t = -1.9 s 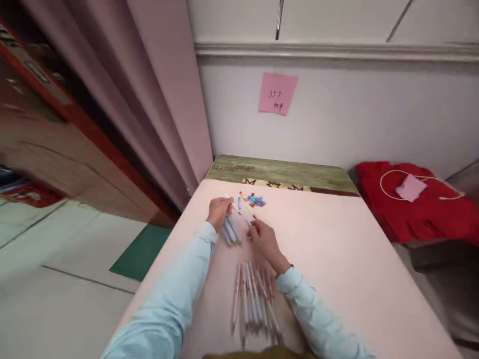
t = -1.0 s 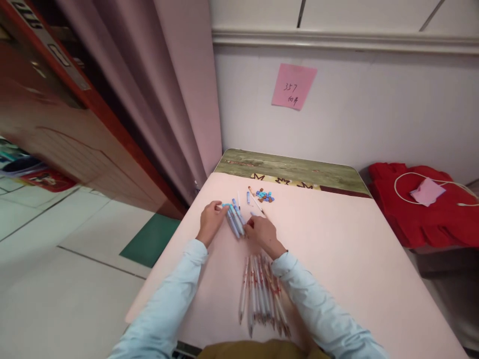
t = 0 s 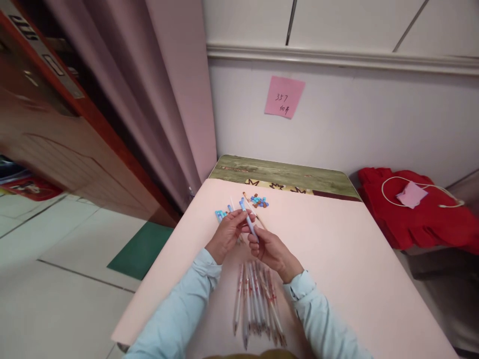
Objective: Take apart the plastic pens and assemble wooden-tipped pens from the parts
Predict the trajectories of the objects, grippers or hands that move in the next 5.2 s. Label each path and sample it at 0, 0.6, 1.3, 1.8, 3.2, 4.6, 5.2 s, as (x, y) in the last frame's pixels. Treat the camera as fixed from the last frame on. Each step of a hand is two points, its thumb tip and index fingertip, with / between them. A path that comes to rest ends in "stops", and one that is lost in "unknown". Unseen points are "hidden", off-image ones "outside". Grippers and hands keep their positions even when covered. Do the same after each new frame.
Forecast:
left hand: (248, 213)/(251, 214) (245, 219)/(248, 221) (246, 212)/(247, 215) (245, 210)/(245, 213) (248, 205)/(246, 207) (224, 202)/(227, 207) (218, 215)/(218, 219)
right hand: (253, 225)/(248, 231) (249, 229)/(245, 241) (248, 225)/(248, 233) (247, 225)/(250, 231) (261, 218)/(262, 224) (251, 229)/(252, 232) (244, 225)/(243, 224)

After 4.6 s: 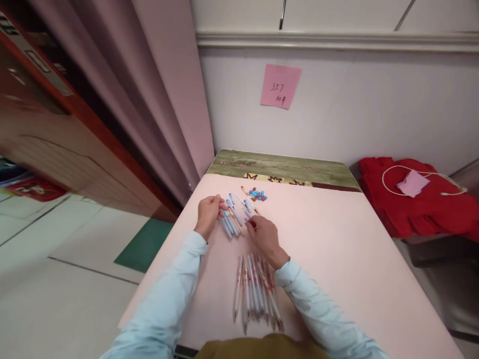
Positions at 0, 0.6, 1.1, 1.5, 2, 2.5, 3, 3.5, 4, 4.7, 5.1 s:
lavender plastic pen: (236, 211) (236, 211) (243, 221) (241, 222) (241, 218) (238, 214) (237, 210) (234, 200) (235, 197) (225, 202) (225, 202)
left hand: (221, 196)/(224, 201) (215, 209)/(215, 213) (241, 209)/(245, 211) (242, 216)/(246, 219) (244, 212)/(245, 215) (243, 210)/(243, 216) (244, 201)/(242, 208) (242, 195)/(238, 201) (245, 199)/(240, 202) (237, 199)/(236, 205) (215, 214)/(211, 217)
right hand: (249, 222)/(249, 225) (242, 218)/(241, 217) (248, 223)/(240, 231) (246, 228)/(243, 237) (246, 227)/(243, 223) (240, 228)/(244, 229) (243, 214)/(246, 221) (245, 217)/(250, 220) (257, 213)/(259, 214) (259, 212)/(262, 215) (249, 222)/(251, 222)

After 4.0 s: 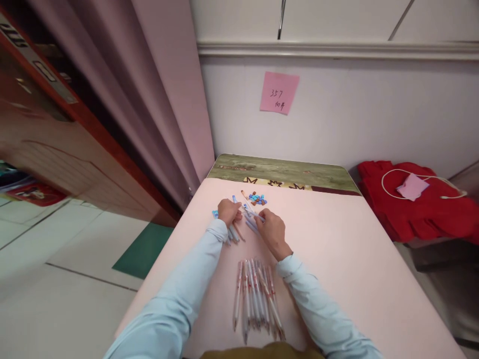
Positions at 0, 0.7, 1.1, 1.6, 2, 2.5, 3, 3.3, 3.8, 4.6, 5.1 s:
lavender plastic pen: (235, 201) (224, 207) stops
peach plastic pen: (239, 231) (239, 231) (239, 231) (239, 231) (230, 225) (238, 214) (251, 209) (247, 213) (240, 214) stops
left hand: (244, 204)/(240, 206) (237, 203)/(236, 210) (214, 218)/(211, 222) (218, 218)/(216, 217) (229, 216)/(229, 216) (220, 209)/(220, 206) (224, 205)/(222, 203) (239, 199)/(245, 202) (244, 210)/(250, 212) (243, 208)/(245, 211) (244, 207)/(245, 209)
right hand: (257, 217)/(259, 218) (259, 217)/(262, 220) (249, 227)/(251, 227) (238, 230)/(241, 231) (234, 223)/(237, 226) (246, 216)/(247, 219) (261, 213)/(262, 218) (249, 211)/(246, 212) (248, 219)/(247, 224) (246, 216)/(244, 228) (245, 220)/(248, 227)

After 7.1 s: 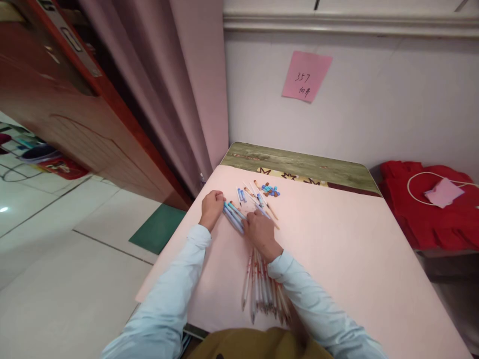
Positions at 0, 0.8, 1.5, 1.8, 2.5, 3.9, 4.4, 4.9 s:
light blue plastic pen: (238, 211) (244, 212) (264, 207) (262, 209) (248, 204) (249, 190) (240, 194) (240, 194)
left hand: (220, 196)/(224, 193) (233, 189)/(231, 188) (261, 205)/(266, 206) (258, 207)/(264, 207) (249, 199)/(251, 201) (245, 190)/(244, 201) (216, 206)/(219, 208) (239, 206)/(244, 206)
right hand: (245, 219)/(249, 221) (254, 219)/(254, 222) (266, 213)/(261, 224) (264, 216)/(267, 230) (256, 219)/(260, 225) (271, 211)/(272, 214) (248, 221)/(250, 225) (249, 223)/(249, 228)

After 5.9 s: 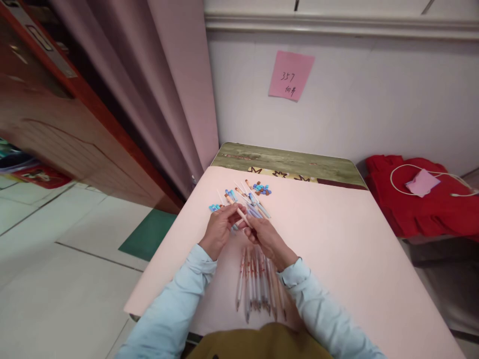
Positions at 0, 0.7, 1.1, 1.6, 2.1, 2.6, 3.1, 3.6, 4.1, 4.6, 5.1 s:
peach plastic pen: (242, 214) (230, 199) (238, 194) hidden hidden hidden hidden hidden hidden hidden hidden
peach plastic pen: (230, 220) (230, 220) (230, 220) (230, 220) (230, 220) (230, 220) (239, 219) (243, 217) (242, 221) (238, 210) (229, 194)
left hand: (239, 204)/(242, 207) (235, 194)/(234, 199) (244, 197)/(240, 202) (246, 196)/(246, 207) (212, 202)/(213, 206) (210, 211)/(209, 216) (236, 208)/(242, 208) (243, 214)/(248, 219) (241, 211)/(245, 215) (243, 202)/(244, 209) (236, 191)/(234, 196)
right hand: (247, 213)/(242, 227) (247, 218)/(251, 223) (260, 211)/(264, 215) (258, 208)/(262, 209) (261, 212)/(266, 210) (241, 225)/(242, 228) (246, 224)/(245, 229) (246, 221)/(247, 236) (245, 218)/(240, 232) (244, 212)/(243, 224) (250, 212)/(252, 220)

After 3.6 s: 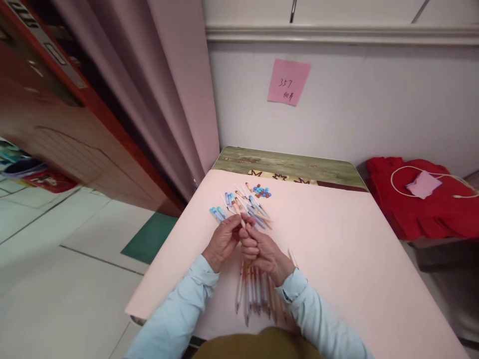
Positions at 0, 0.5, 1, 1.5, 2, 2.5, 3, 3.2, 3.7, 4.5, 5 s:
peach plastic pen: (241, 218) (241, 223) (236, 212) (228, 197) (238, 200) hidden hidden hidden hidden hidden hidden
light blue plastic pen: (226, 223) (226, 223) (226, 223) (226, 223) (226, 223) (226, 223) (226, 223) (226, 223) (226, 218) (234, 213) (246, 218)
left hand: (241, 216)/(246, 221) (240, 213)/(243, 217) (241, 205)/(242, 211) (234, 193)/(233, 198) (241, 201)/(240, 209) (239, 201)/(239, 209) (212, 204)/(211, 206) (221, 201)/(220, 204) (215, 210)/(214, 207) (219, 207)/(221, 208) (246, 216)/(253, 216)
right hand: (244, 223)/(245, 237) (243, 219)/(239, 234) (242, 214)/(242, 226) (249, 214)/(251, 223) (255, 207)/(257, 209) (258, 212)/(262, 215) (256, 222)/(260, 224) (252, 224)/(255, 222) (231, 229)/(235, 229) (241, 222)/(241, 228) (250, 224)/(246, 228)

